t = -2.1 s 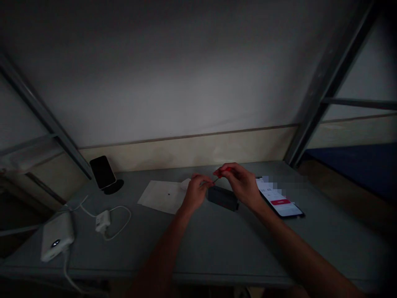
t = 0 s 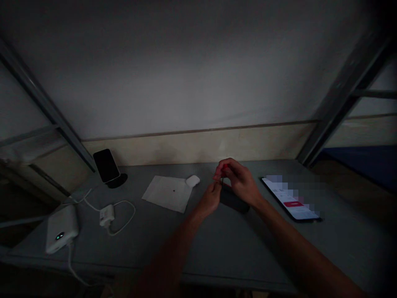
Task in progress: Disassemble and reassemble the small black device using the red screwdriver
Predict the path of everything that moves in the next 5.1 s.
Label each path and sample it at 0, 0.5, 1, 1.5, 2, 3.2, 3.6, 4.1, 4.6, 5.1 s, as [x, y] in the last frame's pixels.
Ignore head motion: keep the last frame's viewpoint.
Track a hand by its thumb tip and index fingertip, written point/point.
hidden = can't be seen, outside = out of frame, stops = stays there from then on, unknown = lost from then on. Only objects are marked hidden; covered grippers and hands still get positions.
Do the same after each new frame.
red screwdriver: [223, 171] [224, 170] [223, 172] [223, 172] [222, 171] [226, 170] [226, 169] [241, 166] [241, 165] [247, 167]
left hand: [219, 182]/[226, 187] [218, 182]/[225, 180] [219, 182]/[225, 178] [219, 182]/[225, 181] [218, 182]/[225, 181] [220, 189]/[222, 186] [219, 186]/[223, 185] [174, 182]/[177, 182] [174, 191]/[176, 193] [211, 184]/[215, 187]
right hand: [224, 167]/[218, 169] [221, 169]/[219, 166] [225, 169]/[217, 167] [223, 170]/[214, 166] [224, 168]/[215, 164] [224, 169]/[222, 165] [223, 167]/[219, 162] [247, 157]/[242, 154] [242, 160]/[238, 156] [255, 156]/[251, 150]

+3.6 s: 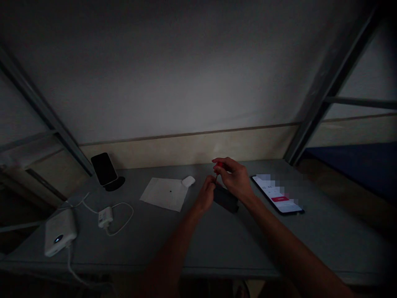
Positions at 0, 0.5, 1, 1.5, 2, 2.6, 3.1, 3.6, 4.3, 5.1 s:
red screwdriver: [218, 169] [232, 166] [232, 165] [237, 166] [240, 171] [236, 177] [236, 175] [240, 178] stops
left hand: [213, 185]/[216, 184] [171, 183]/[174, 183] [171, 192]/[172, 194] [205, 184]/[209, 186] [228, 187]/[229, 190] [231, 190]/[234, 189] [229, 189]/[233, 194] [227, 186]/[233, 191] [227, 195]/[232, 192] [229, 195]/[232, 195]
right hand: [216, 167]/[212, 163] [237, 157]/[233, 154] [233, 160]/[229, 157] [242, 156]/[240, 151] [240, 163]/[238, 159] [236, 171]/[229, 170] [235, 172]/[228, 172] [241, 175]/[236, 181] [237, 178]/[232, 179] [236, 177]/[228, 174]

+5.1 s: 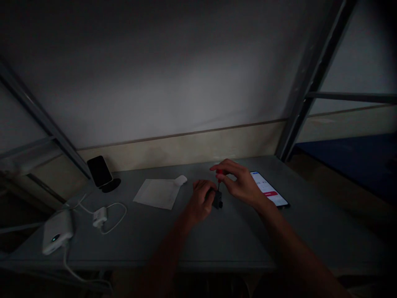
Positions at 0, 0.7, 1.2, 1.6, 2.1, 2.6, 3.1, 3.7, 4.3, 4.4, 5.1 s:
small black device: [216, 199] [216, 199] [216, 199] [217, 199] [217, 200] [217, 200] [209, 190] [200, 192] [201, 194] [201, 194] [206, 186]
left hand: [215, 192]/[218, 193] [215, 192]/[218, 195] [216, 192]/[218, 194] [215, 192]/[218, 195] [216, 193]/[218, 196] [215, 193]/[218, 196] [205, 184]/[210, 184] [190, 205]/[196, 184] [189, 209]/[200, 185] [189, 209]/[200, 186] [200, 190]/[201, 187]
right hand: [218, 175]/[211, 172] [218, 176]/[209, 176] [217, 174]/[209, 170] [218, 174]/[211, 172] [217, 174]/[211, 175] [216, 175]/[212, 174] [228, 164]/[224, 161] [210, 204]/[202, 180] [211, 205]/[200, 184] [212, 205]/[200, 186] [223, 168]/[217, 159]

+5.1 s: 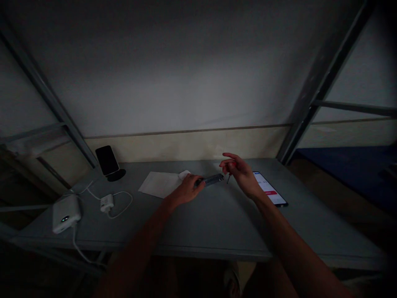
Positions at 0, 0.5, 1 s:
red screwdriver: [230, 173] [203, 163] [201, 164]
left hand: [204, 184]/[205, 182] [200, 177]/[204, 184] [201, 179]/[204, 185]
right hand: [229, 164]/[224, 156] [205, 158]/[202, 160] [204, 159]/[203, 160]

